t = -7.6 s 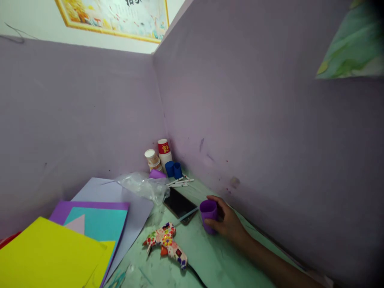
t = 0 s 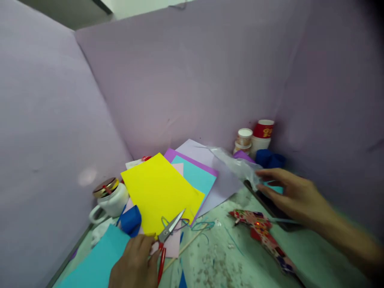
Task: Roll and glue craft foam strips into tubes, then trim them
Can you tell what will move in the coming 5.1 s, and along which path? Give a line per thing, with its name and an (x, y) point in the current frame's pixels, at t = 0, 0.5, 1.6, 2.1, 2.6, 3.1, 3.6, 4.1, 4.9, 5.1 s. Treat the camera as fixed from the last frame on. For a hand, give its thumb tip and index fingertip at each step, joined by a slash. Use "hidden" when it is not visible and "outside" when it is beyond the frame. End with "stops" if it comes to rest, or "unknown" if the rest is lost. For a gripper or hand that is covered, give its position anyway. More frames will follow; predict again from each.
yellow foam strip: hidden hidden (192, 205) (192, 205) (191, 202) (192, 202) (226, 187) outside outside outside
large yellow foam sheet: (159, 192) (159, 192) (151, 182) (149, 180) (148, 180) (152, 179) stops
right hand: (258, 186)/(254, 177) (185, 194)/(188, 188) (182, 191)/(175, 187) (200, 193)/(202, 189) (202, 197)/(204, 199) (195, 195)/(197, 197) (261, 191)/(267, 191) outside outside outside

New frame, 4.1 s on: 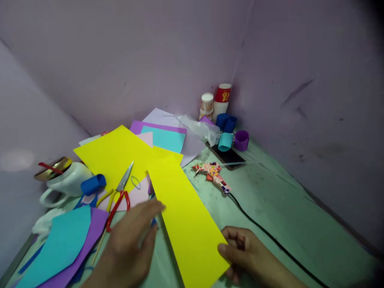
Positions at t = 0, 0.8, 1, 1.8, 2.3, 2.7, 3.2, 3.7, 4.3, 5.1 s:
yellow foam strip: (185, 222) (191, 228) (191, 225) (191, 240) (193, 243) (190, 236) (189, 228) (190, 221) (189, 214) (184, 203)
left hand: (153, 220)/(163, 204) (176, 270)/(197, 255) (175, 254)/(187, 246) (187, 272)/(189, 260) (189, 281)/(189, 263) (179, 265)/(183, 259) (178, 242)/(176, 237) (177, 228)/(172, 224) (173, 231)/(174, 221) (173, 216)/(174, 207)
right hand: (213, 241)/(219, 246) (216, 235)/(221, 254) (221, 233)/(215, 237) (211, 255)/(205, 251) (213, 261)/(208, 254) (212, 256)/(209, 247) (206, 233)/(208, 227) (219, 230)/(201, 223) (214, 222)/(206, 224) (215, 219)/(209, 216)

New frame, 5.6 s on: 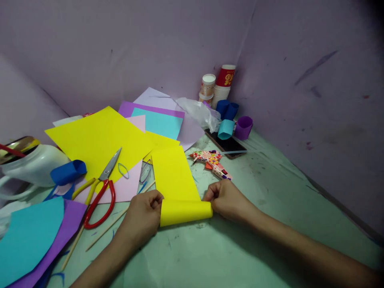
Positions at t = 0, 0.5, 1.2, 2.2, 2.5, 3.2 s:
yellow foam strip: (178, 190) (177, 188) (178, 184) (187, 182) (184, 183) (171, 192)
right hand: (210, 207)/(203, 206) (209, 203)/(199, 196) (200, 211)/(194, 191) (197, 220)/(203, 209) (199, 219)/(201, 210) (195, 220)/(194, 208)

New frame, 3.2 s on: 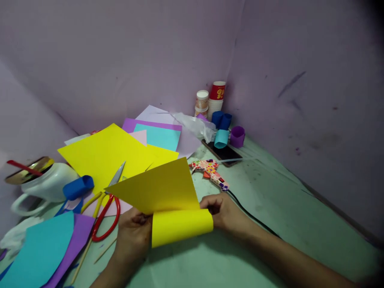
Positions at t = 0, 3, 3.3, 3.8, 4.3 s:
right hand: (195, 229)/(194, 216) (204, 220)/(197, 212) (203, 215)/(199, 216) (197, 216)/(201, 215) (197, 217)/(205, 215)

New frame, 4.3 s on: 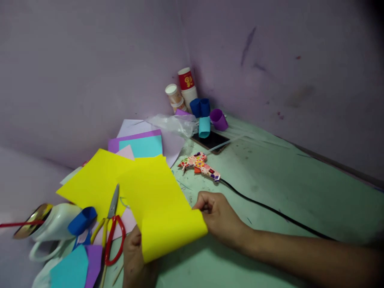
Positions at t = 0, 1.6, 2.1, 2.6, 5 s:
yellow foam strip: (161, 211) (165, 192) (141, 213) (163, 215) (163, 216)
left hand: (164, 233)/(156, 223) (153, 225)/(153, 218) (194, 257)/(195, 220) (124, 235)/(105, 222) (129, 231)/(140, 223)
right hand: (190, 220)/(196, 217) (191, 210)/(188, 207) (189, 225)/(184, 224) (200, 216)/(189, 220) (185, 227)/(188, 219)

